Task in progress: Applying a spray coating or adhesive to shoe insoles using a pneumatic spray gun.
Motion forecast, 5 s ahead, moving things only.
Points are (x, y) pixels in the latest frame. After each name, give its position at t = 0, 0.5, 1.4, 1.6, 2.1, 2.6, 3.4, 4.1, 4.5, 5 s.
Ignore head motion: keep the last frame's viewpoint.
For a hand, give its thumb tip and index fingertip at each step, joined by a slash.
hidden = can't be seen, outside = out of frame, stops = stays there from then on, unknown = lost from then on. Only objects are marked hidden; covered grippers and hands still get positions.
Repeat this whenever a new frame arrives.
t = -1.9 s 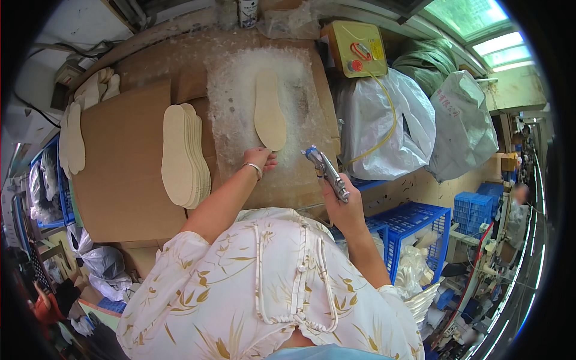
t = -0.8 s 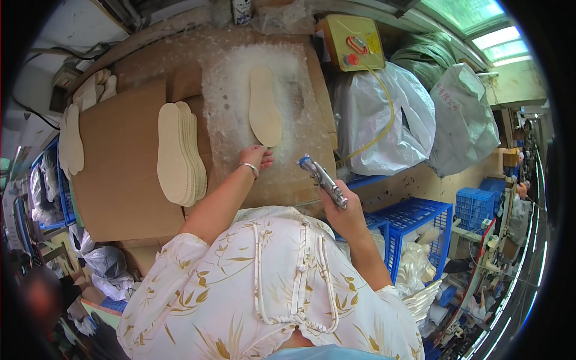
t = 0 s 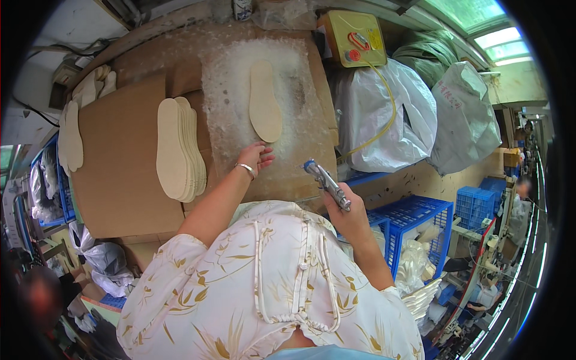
metal spray gun: (328, 183) (327, 179) (337, 156) (331, 171) (334, 167) (288, 161) (265, 172) (285, 172) (326, 177) (349, 165)
cream shoe insole: (264, 102) (264, 102) (265, 100) (264, 99) (218, 70) (76, 124) (80, 131) (76, 134) stops
cream shoe insole: (170, 148) (170, 148) (170, 148) (170, 148) (170, 148) (170, 148) (170, 148) (170, 151) (231, 113) (264, 113)
left hand: (262, 148)/(264, 144) (262, 147)/(264, 144) (260, 137)/(262, 138) (255, 132)/(256, 133) (197, 94)/(200, 88) (79, 150)/(76, 142) (85, 161)/(86, 157) (175, 170)/(163, 161) (220, 129)/(221, 122) (261, 143)/(262, 144)
right hand: (326, 197)/(331, 193) (324, 192)/(331, 188) (332, 171)/(335, 158) (331, 191)/(332, 176) (332, 184)/(330, 181) (289, 173)/(287, 174) (262, 183)/(262, 179) (280, 185)/(281, 185) (320, 190)/(319, 189) (346, 178)/(340, 175)

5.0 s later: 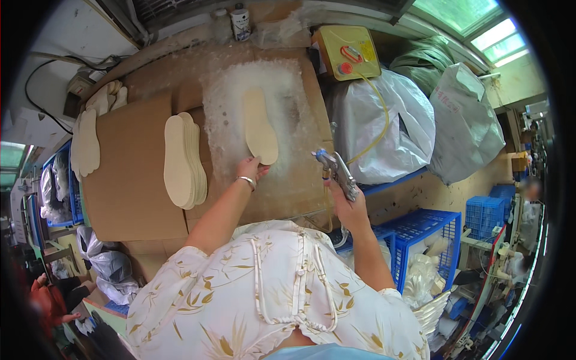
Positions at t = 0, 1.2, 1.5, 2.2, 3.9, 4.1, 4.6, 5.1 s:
metal spray gun: (338, 172) (299, 149) (300, 152) (306, 150) (304, 163) (304, 165) (302, 176) (306, 183)
left hand: (260, 156)/(261, 157) (265, 165)/(268, 167) stops
right hand: (335, 184)/(330, 182) (295, 159)/(301, 160) (295, 163)/(302, 164) (299, 161)/(306, 161) (300, 176)/(306, 174) (300, 177)/(307, 174) (300, 188)/(306, 183) (304, 196)/(311, 191)

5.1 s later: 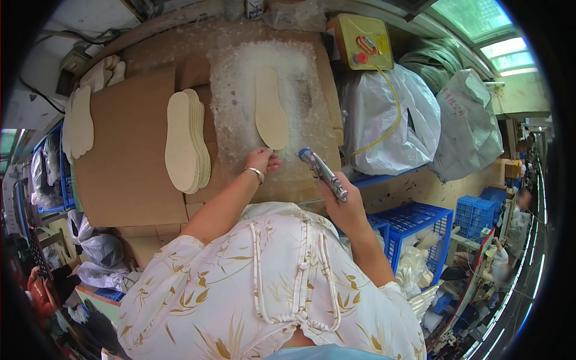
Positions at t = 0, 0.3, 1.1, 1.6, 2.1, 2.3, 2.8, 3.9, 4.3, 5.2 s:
metal spray gun: (323, 173) (326, 177) (322, 183) (328, 188) (324, 192) (331, 181) (326, 178) (306, 157) (288, 157) (302, 168)
cream shoe insole: (270, 109) (270, 109) (270, 109) (270, 109) (270, 109) (270, 109) (270, 109) (91, 79) (93, 113) (86, 117)
left hand: (270, 149)/(272, 150) (271, 149)/(272, 151) (269, 154)/(270, 151) (269, 156)/(271, 151) (269, 157)/(271, 152) (269, 156)/(271, 152) (270, 152)/(271, 150) (89, 114)/(89, 109) (94, 143)/(93, 140) (190, 167)/(177, 159)
right hand: (321, 186)/(328, 181) (323, 190)/(329, 184) (322, 196)/(327, 192) (324, 202)/(330, 197) (324, 206)/(328, 201) (329, 193)/(334, 191) (327, 191)/(329, 187) (307, 165)/(304, 169) (287, 168)/(289, 167) (300, 177)/(302, 178)

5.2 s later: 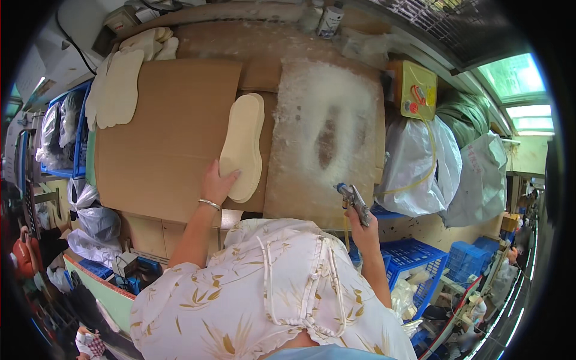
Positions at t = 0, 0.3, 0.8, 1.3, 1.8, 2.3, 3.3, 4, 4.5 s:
metal spray gun: (355, 202) (361, 202) (373, 206) (381, 211) (385, 180) (382, 184) (382, 187) (382, 192) (375, 200)
cream shoe insole: (241, 146) (240, 147) (264, 148) (326, 133) stops
left hand: (240, 174)/(223, 161) (233, 168)/(217, 156) (242, 157)/(237, 150) (315, 143)/(307, 140) (315, 166)/(314, 168) stops
right hand: (352, 210)/(351, 210) (358, 210)/(357, 210) (370, 213)/(368, 215) (378, 218)/(374, 220) (380, 190)/(382, 189) (377, 195)/(378, 193) (377, 197)/(379, 195) (377, 202)/(380, 201) (371, 209)/(374, 207)

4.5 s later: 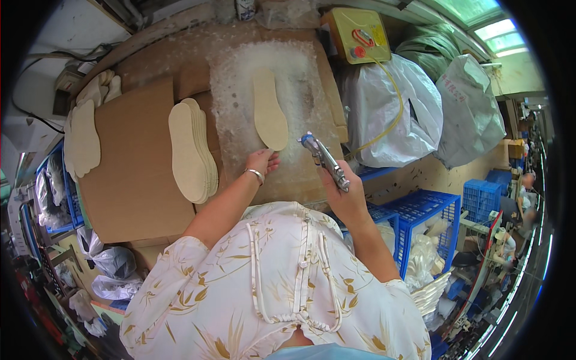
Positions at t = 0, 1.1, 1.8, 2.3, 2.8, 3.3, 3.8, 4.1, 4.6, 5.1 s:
metal spray gun: (326, 160) (327, 171) (329, 180) (326, 191) (334, 193) (331, 202) (332, 202) (330, 190) (324, 180) (339, 146)
left hand: (271, 149)/(273, 151) (272, 149)/(274, 152) (272, 151)/(273, 152) (271, 158)/(272, 152) (271, 159)/(272, 152) (271, 160)/(272, 152) (271, 161)/(272, 152) (272, 161)/(272, 152) (273, 157)/(274, 152) (269, 147)/(270, 146)
right hand: (323, 171)/(328, 168) (323, 186)/(329, 180) (324, 197)/(328, 192) (325, 204)/(330, 198) (328, 207)/(334, 202) (329, 213)/(335, 208) (328, 215)/(333, 211) (326, 203)/(332, 199) (321, 195)/(327, 189) (335, 160)/(337, 154)

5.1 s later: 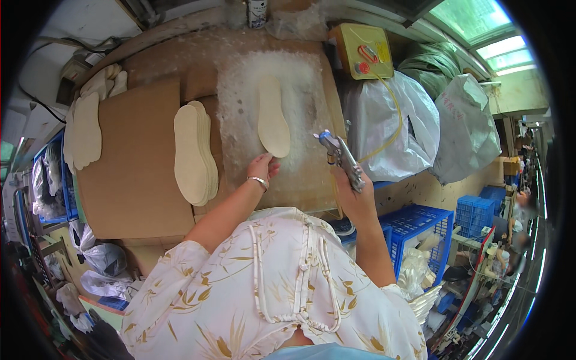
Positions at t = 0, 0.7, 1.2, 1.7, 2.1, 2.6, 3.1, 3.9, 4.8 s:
metal spray gun: (341, 158) (320, 159) (306, 160) (310, 169) (315, 172) (339, 182) (338, 167) (335, 155) (336, 166)
cream shoe insole: (273, 117) (123, 88) (100, 121) (94, 125) stops
cream shoe insole: (189, 154) (189, 154) (189, 154) (189, 154) (192, 154) (267, 114) (277, 118) stops
left hand: (271, 155)/(271, 155) (112, 124)/(112, 119) (99, 152)/(99, 147) (121, 146)/(112, 150) (202, 179)/(178, 167) (255, 125)/(251, 117) (274, 149)/(275, 148) (275, 153)/(277, 155) (276, 155)/(278, 158)
right hand: (336, 172)/(339, 166) (319, 169)/(316, 175) (305, 170)/(304, 175) (309, 177)/(308, 183) (313, 182)/(312, 183) (336, 192)/(336, 194) (337, 179)/(339, 174) (329, 168)/(334, 165) (332, 178)/(337, 174)

